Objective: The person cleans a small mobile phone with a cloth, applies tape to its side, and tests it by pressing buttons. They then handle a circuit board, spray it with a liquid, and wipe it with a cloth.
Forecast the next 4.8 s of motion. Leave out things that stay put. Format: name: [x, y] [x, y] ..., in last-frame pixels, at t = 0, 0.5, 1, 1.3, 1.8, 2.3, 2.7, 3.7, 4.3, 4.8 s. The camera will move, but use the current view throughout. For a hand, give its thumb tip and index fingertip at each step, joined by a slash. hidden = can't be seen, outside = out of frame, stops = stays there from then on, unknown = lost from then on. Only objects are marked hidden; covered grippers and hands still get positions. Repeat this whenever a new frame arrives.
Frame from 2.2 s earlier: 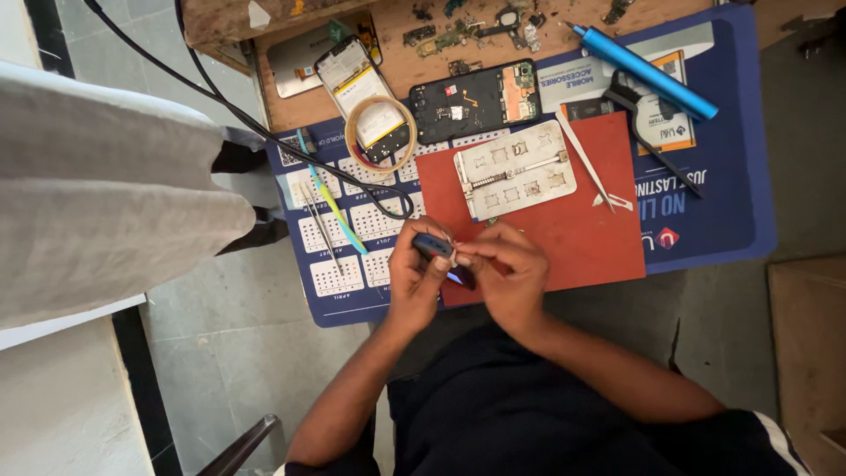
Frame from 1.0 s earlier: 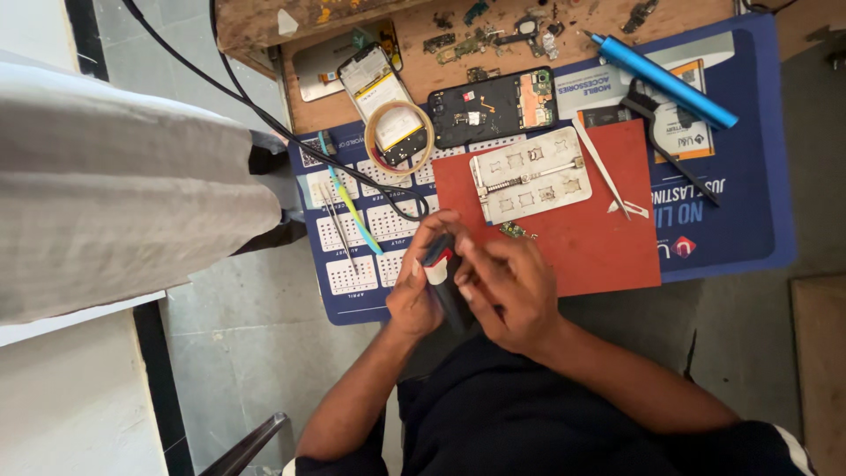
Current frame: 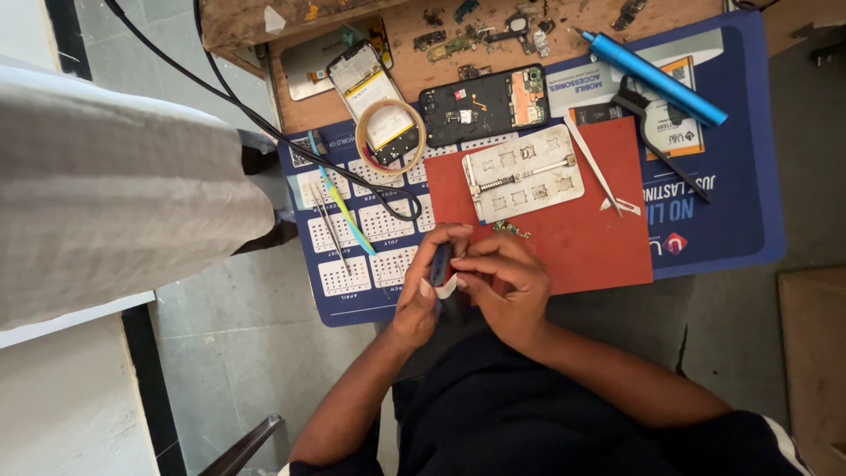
small black keypad phone: [442, 266] [445, 266] [446, 262] [453, 262] [442, 261] [448, 267] [450, 268] [440, 251] [471, 252] [475, 252]
red tape strip: [449, 271] [451, 274] [463, 275] [477, 275] [494, 181] [478, 200] [462, 201] [494, 178] [520, 141] [529, 139]
left hand: [422, 287]/[464, 233] [428, 283]/[467, 232] [441, 274]/[464, 239] [462, 277]/[467, 236] [454, 267]/[447, 242] [461, 273]/[453, 253] [455, 274]/[457, 249] [431, 246]/[448, 239] [441, 247]/[444, 230] [430, 246]/[436, 229]
right hand: [456, 276]/[457, 260] [458, 275]/[459, 253] [471, 268]/[473, 273] [489, 265]/[491, 271] [485, 285]/[512, 207] [469, 257]/[501, 215] [454, 265]/[470, 201] [453, 259]/[482, 194] [475, 249]/[513, 164] [484, 250]/[517, 166]

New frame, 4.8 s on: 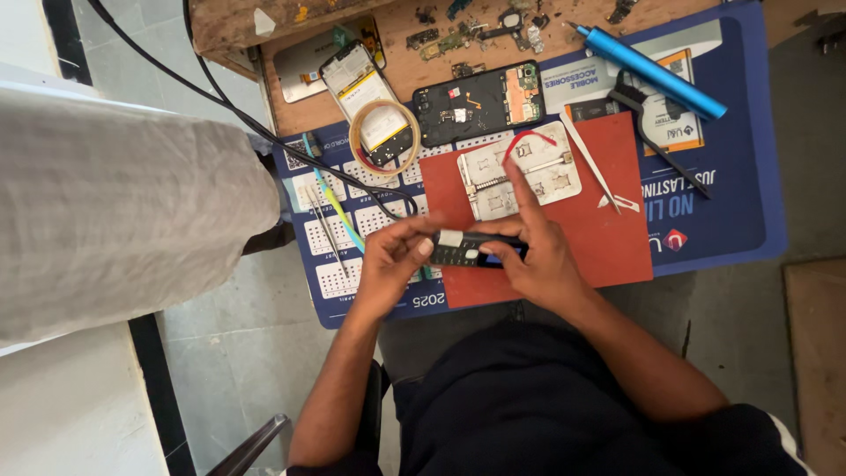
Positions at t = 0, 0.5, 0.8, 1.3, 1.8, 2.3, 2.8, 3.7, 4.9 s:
small black keypad phone: [473, 251] [475, 252] [481, 270] [488, 269] [497, 270] [490, 266] [468, 275] [464, 259] [453, 260]
red tape strip: [526, 136] [534, 151] [601, 253] [588, 320] [618, 357] [559, 328] [559, 204] [543, 205] [497, 176]
left hand: [428, 246]/[434, 228] [441, 243]/[446, 239] [457, 276]/[463, 255] [482, 298]/[448, 267] [469, 311]/[451, 255] [461, 306]/[447, 255] [465, 303]/[467, 244] [454, 287]/[459, 232] [454, 282]/[455, 229]
right hand: [482, 249]/[514, 164] [486, 249]/[515, 171] [497, 272]/[491, 251] [495, 280]/[487, 265] [505, 287]/[492, 285] [493, 298]/[466, 294] [483, 286]/[549, 215] [479, 274]/[530, 214] [464, 282]/[491, 195]

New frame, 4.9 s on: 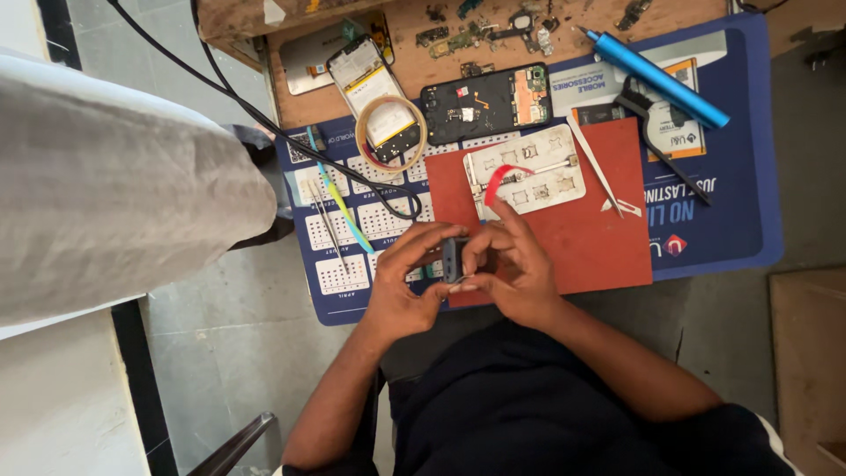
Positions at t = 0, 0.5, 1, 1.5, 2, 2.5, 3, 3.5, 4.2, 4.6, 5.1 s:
small black keypad phone: [455, 259] [455, 265] [459, 258] [456, 257] [448, 259] [486, 261] [473, 266] [474, 266] [467, 263] stops
red tape strip: [501, 177] [524, 152] [515, 147] [506, 160] [505, 171] [552, 194] [526, 198] [538, 193] stops
left hand: [454, 282]/[458, 228] [459, 287]/[461, 233] [451, 282]/[455, 227] [454, 283]/[449, 226] [465, 278]/[462, 227] [504, 285]/[494, 231] [443, 256]/[448, 239] [453, 306]/[448, 254] [432, 281]/[454, 220] [427, 274]/[460, 211] [429, 273]/[464, 208]
right hand: [464, 281]/[495, 195] [470, 252]/[521, 166] [455, 270]/[509, 162] [450, 272]/[502, 177] [528, 203]/[513, 176] [560, 194]/[570, 191] [542, 190]/[566, 183] [565, 183]/[565, 171] [484, 275]/[462, 244] [486, 274]/[466, 235] [487, 274]/[465, 231]

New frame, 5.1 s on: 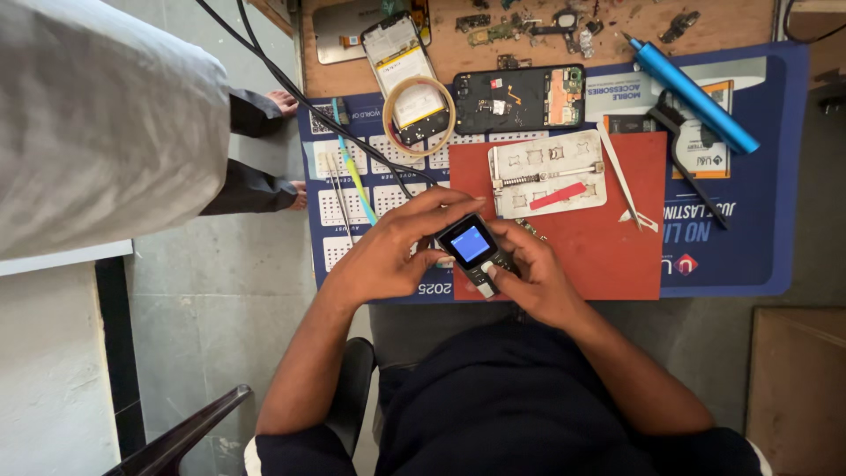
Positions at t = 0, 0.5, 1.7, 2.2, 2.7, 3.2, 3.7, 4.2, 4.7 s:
small black keypad phone: [478, 255] [474, 257] [472, 257] [474, 266] [451, 247] stops
small green circuit board: [529, 227] [529, 227] [529, 227] [529, 227] [529, 227] [524, 240] [516, 205] [509, 203] [511, 199]
left hand: [437, 264]/[483, 202] [436, 263]/[477, 202] [438, 268]/[471, 204] [479, 280]/[477, 241] [454, 239]/[450, 224] [452, 232]/[455, 216] [453, 231]/[455, 214] [453, 234]/[456, 215] [459, 235]/[459, 219]
right hand: [492, 272]/[475, 227] [497, 268]/[480, 226] [497, 265]/[479, 228] [489, 282]/[486, 235] [580, 206]/[586, 192] [521, 249]/[527, 241] [527, 209]/[530, 205] [531, 224]/[525, 211] [570, 200]/[582, 192]

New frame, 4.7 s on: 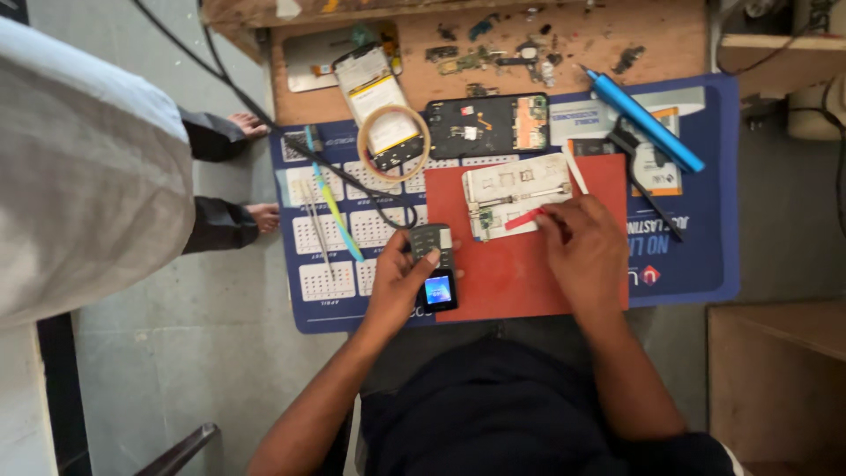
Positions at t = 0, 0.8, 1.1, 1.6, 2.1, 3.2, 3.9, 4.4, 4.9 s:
small black keypad phone: [434, 267] [438, 267] [440, 278] [455, 278] [487, 271] [470, 277] stops
red tape strip: [524, 219] [633, 204] stops
roll of masking tape: [394, 143] [394, 143] [394, 143] [394, 143] [394, 143] [449, 181] [455, 190] [494, 207] [508, 222]
left hand: [435, 254]/[434, 239] [444, 251]/[440, 239] [458, 271]/[450, 256] [480, 296]/[459, 250] [498, 292]/[497, 252] [425, 170]/[422, 159] [427, 181]/[423, 175] [445, 207]/[439, 204] [471, 221]/[456, 220]
right hand: [539, 217]/[550, 209] [655, 207]/[659, 203] [507, 259]/[500, 237] [556, 230]/[550, 212] [543, 223]/[537, 207] [481, 192]/[475, 183] [478, 213]/[478, 189] [488, 231]/[479, 174] [484, 220]/[480, 200]

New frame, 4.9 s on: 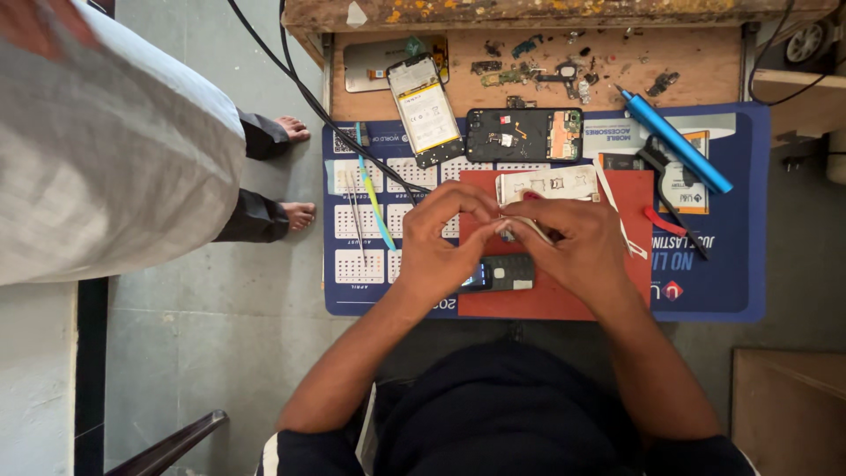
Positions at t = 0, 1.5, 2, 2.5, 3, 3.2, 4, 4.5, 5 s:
roll of masking tape: [535, 225] [596, 251] [585, 252] [577, 252] [556, 239] [557, 234] [564, 236] [495, 304] [447, 141]
small piece of masking tape: hidden [382, 47] [357, 22] [354, 18] [361, 15] stops
short strip of masking tape: hidden hidden hidden hidden hidden hidden [509, 246] [429, 199] [402, 206]
left hand: [499, 223]/[486, 220] [383, 46]/[367, 44] [367, 36]/[349, 11] [356, 32]/[361, 20] [453, 170]/[461, 154] [530, 253]/[528, 220] [519, 255]/[505, 246] [425, 192]/[414, 205] [402, 209]/[397, 213]
right hand: [511, 225]/[509, 205] [588, 262]/[622, 224] [573, 265]/[597, 231] [564, 267]/[585, 232] [554, 264]/[588, 202] [547, 262]/[577, 198] [534, 250]/[534, 236] [476, 311]/[490, 308] [453, 178]/[418, 150]

